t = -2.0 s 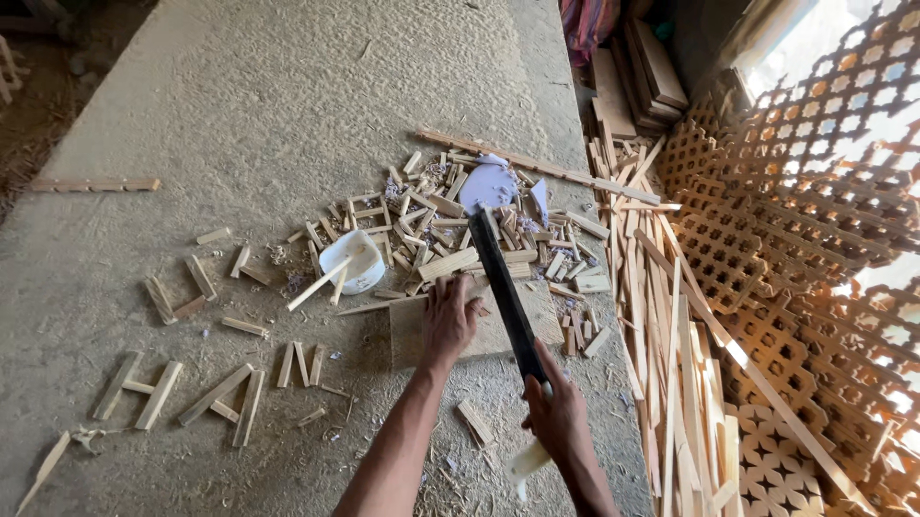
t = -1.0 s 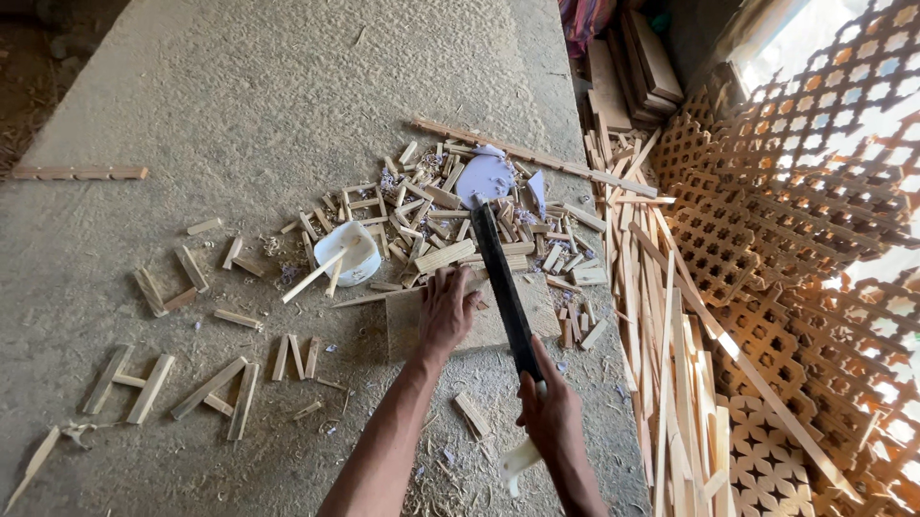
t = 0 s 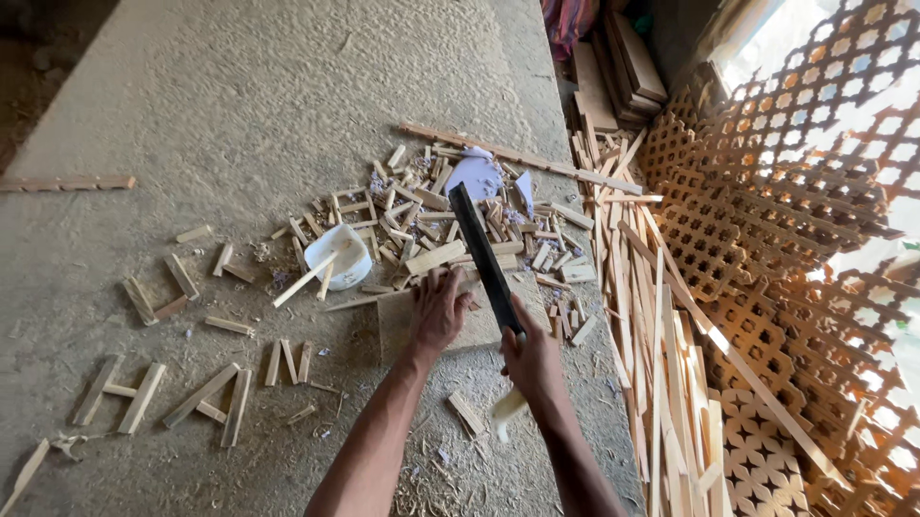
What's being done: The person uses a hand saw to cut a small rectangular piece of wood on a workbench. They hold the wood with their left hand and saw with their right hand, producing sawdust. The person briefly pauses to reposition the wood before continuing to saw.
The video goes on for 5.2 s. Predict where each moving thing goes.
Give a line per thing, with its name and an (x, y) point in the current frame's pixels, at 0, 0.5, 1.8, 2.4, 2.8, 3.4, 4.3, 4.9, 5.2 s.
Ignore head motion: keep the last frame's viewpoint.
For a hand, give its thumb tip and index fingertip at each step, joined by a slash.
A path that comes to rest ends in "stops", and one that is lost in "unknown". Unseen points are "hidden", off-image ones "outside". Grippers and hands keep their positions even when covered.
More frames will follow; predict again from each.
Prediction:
hand saw with dark blade and white handle: (500, 299) (508, 339) (487, 276) (511, 346) (495, 285) (506, 328) (506, 323) (493, 278) (496, 299)
right hand: (504, 334)/(509, 298) (516, 388)/(530, 348) (491, 318)/(496, 280) (515, 397)/(522, 357) (498, 324)/(502, 284) (518, 380)/(529, 340) (512, 363)/(522, 324) (490, 315)/(494, 273) (498, 340)/(505, 298)

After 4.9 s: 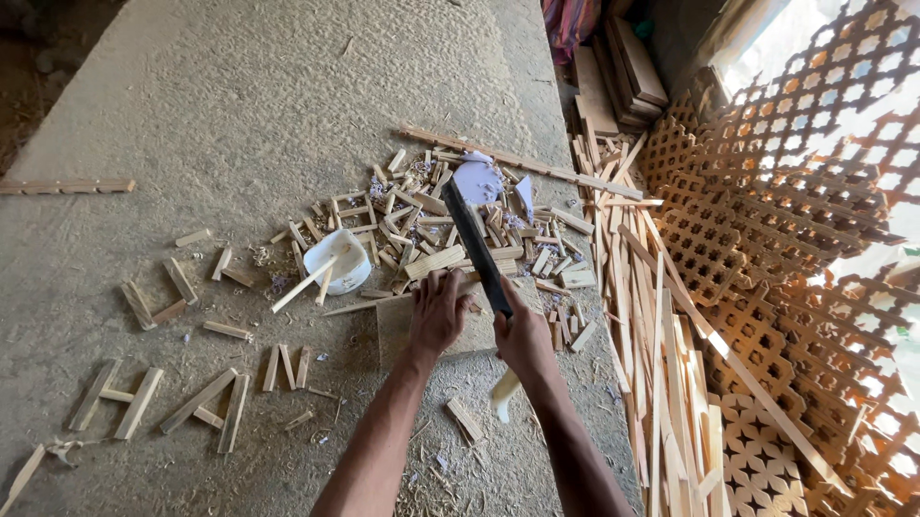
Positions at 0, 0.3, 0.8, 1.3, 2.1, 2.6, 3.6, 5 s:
hand saw with dark blade and white handle: (493, 287) (496, 308) (517, 372) (550, 354) (568, 311) (492, 330) (493, 314) (491, 318)
right hand: (490, 324)/(494, 282) (498, 350)/(506, 307) (523, 418)/(537, 372) (570, 399)/(600, 342) (594, 379)/(599, 340) (512, 386)/(508, 351) (499, 361)/(499, 327) (506, 362)/(500, 330)

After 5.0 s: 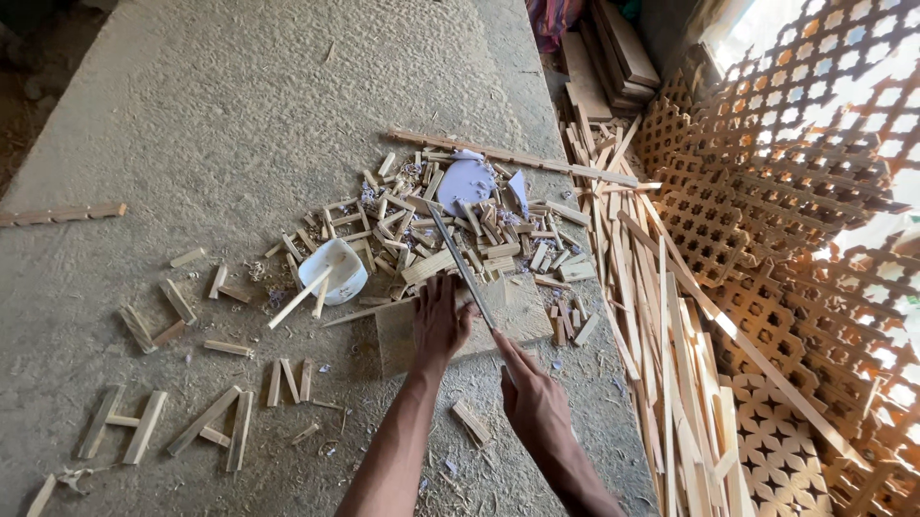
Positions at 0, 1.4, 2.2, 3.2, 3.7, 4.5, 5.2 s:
hand saw with dark blade and white handle: (487, 319) (487, 318) (475, 297) (494, 331) (489, 309) (479, 295) (479, 294)
left hand: (467, 304)/(448, 271) (467, 302)/(447, 270) (471, 302)/(452, 277) (481, 305)/(456, 289) stops
right hand: (506, 362)/(497, 330) (505, 366)/(497, 328) (497, 348)/(485, 309) (512, 392)/(496, 340) (507, 359)/(492, 311) (497, 357)/(485, 304) (495, 361)/(484, 308)

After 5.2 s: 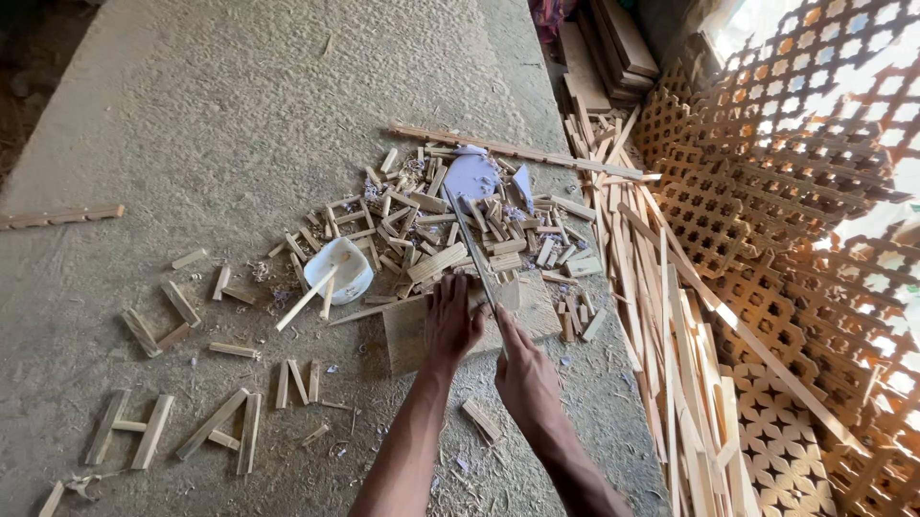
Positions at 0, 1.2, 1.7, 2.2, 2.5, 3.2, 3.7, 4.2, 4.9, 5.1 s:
hand saw with dark blade and white handle: (490, 296) (500, 311) (510, 314) (490, 322) (500, 325) (523, 302) (518, 318) (514, 324) (517, 322) (513, 306)
right hand: (507, 363)/(496, 309) (502, 353)/(513, 315) (523, 353)/(538, 316) (522, 392)/(512, 334) (516, 387)/(512, 338) (540, 355)/(551, 319) (532, 363)/(543, 327) (524, 373)/(537, 331) (527, 376)/(541, 333) (531, 364)/(542, 324)

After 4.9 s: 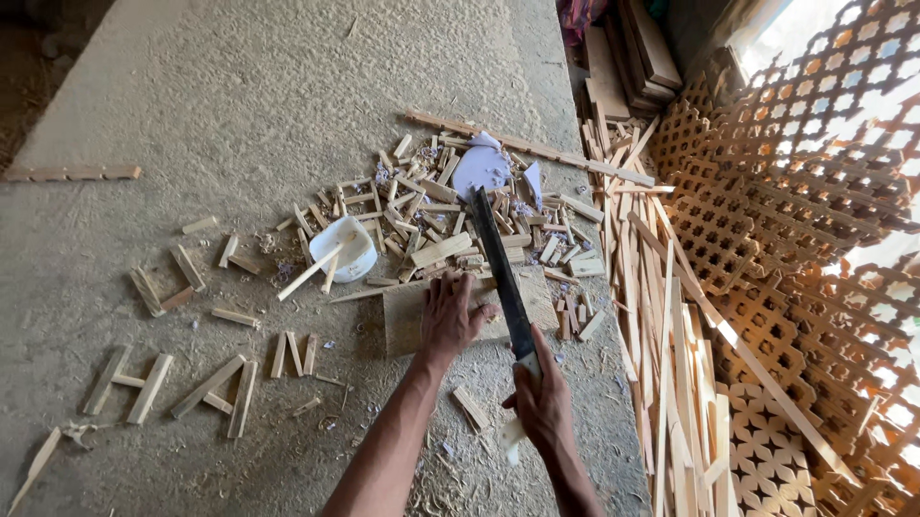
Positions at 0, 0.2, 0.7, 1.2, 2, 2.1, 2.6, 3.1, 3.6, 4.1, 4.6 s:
hand saw with dark blade and white handle: (515, 312) (513, 295) (505, 298) (519, 336) (520, 342) (519, 338) (508, 303) (515, 312) (525, 354) (511, 297) (521, 342)
left hand: (492, 304)/(469, 278) (491, 299)/(470, 276) (490, 303)/(469, 263) stops
right hand: (520, 365)/(537, 324) (525, 353)/(539, 317) (508, 349)/(524, 309) (521, 397)/(544, 350) (524, 399)/(547, 355) (525, 394)/(545, 349) (509, 355)/(531, 312) (521, 360)/(537, 318) (526, 408)/(549, 359) (518, 340)/(532, 299) (525, 398)/(547, 353)

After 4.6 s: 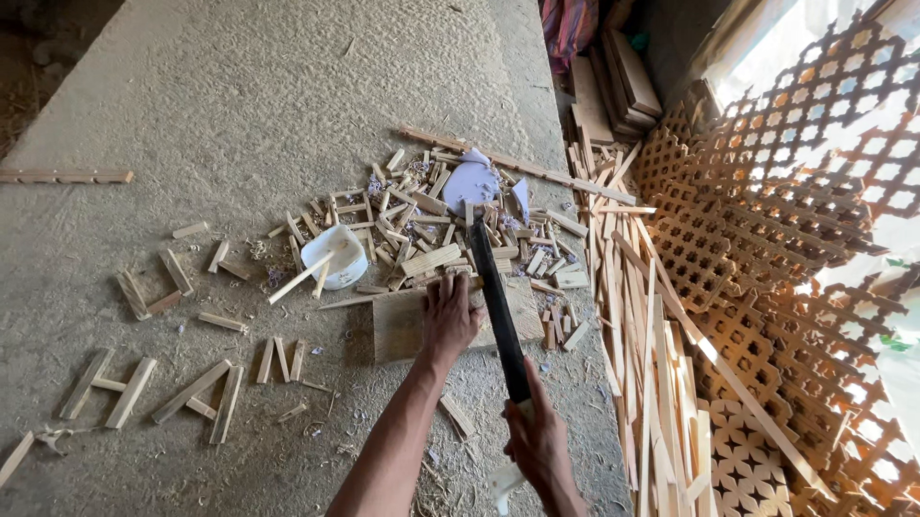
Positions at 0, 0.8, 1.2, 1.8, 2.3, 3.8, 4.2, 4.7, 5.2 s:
hand saw with dark blade and white handle: (509, 350) (508, 350) (526, 372) (588, 331) (580, 318) (566, 363) stops
left hand: (480, 311)/(464, 275) (480, 312)/(464, 273) (487, 303)/(465, 277) (489, 311)/(464, 278) (488, 315)/(465, 282) (483, 298)/(481, 274) (485, 296)/(480, 280) (476, 290)/(471, 272) (477, 297)/(476, 279)
right hand: (512, 406)/(533, 361) (508, 402)/(530, 358) (531, 425)/(554, 376) (639, 365)/(634, 323) (626, 381)/(634, 318) (588, 427)/(593, 408) stops

